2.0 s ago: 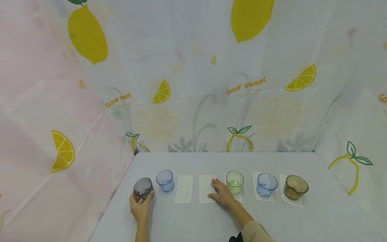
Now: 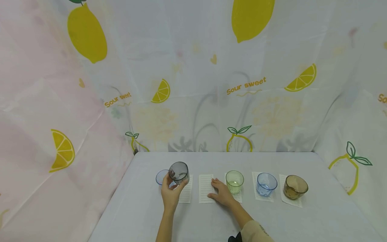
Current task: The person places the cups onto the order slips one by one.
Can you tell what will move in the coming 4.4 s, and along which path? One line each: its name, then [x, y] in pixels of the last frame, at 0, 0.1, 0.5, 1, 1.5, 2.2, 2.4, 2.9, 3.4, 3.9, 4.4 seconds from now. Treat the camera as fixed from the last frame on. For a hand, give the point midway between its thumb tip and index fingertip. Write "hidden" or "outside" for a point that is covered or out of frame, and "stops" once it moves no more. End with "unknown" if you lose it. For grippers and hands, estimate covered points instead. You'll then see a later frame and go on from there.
dark gray glass cup: [179, 173] [181, 173] [190, 175] [199, 179] [203, 183] [204, 182] stops
left hand: [175, 176] [178, 177] [186, 178] [195, 182] [199, 186] [201, 185] [201, 185] [201, 188] stops

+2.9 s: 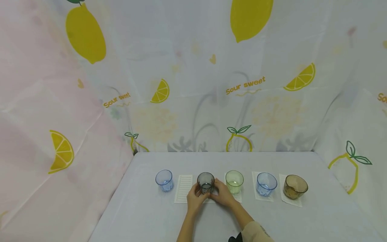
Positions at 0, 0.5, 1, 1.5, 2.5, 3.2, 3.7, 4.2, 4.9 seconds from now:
left hand: [201, 188] [201, 190] [201, 190] [200, 189] [200, 190] [184, 189] [158, 189] [147, 183] [152, 182]
right hand: [206, 190] [206, 190] [207, 191] [207, 191] [209, 195] [211, 192] [206, 185] [191, 185] [180, 190]

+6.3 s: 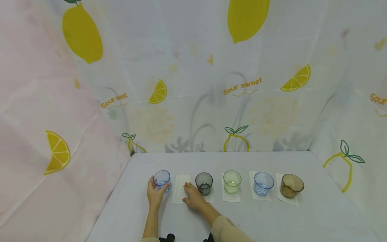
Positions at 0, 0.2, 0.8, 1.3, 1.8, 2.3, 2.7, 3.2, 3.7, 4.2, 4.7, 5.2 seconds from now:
blue glass cup: [162, 181] [162, 182] [159, 187] [159, 188] [159, 187] [160, 188] [164, 187] [170, 186] [173, 187] stops
white paper order slip: [181, 190] [181, 190] [179, 192] [178, 193] [177, 193] [179, 198] stops
left hand: [157, 181] [156, 182] [154, 188] [154, 189] [154, 190] [155, 190] [159, 189] [165, 188] [168, 189] [170, 190] [170, 193] [171, 195]

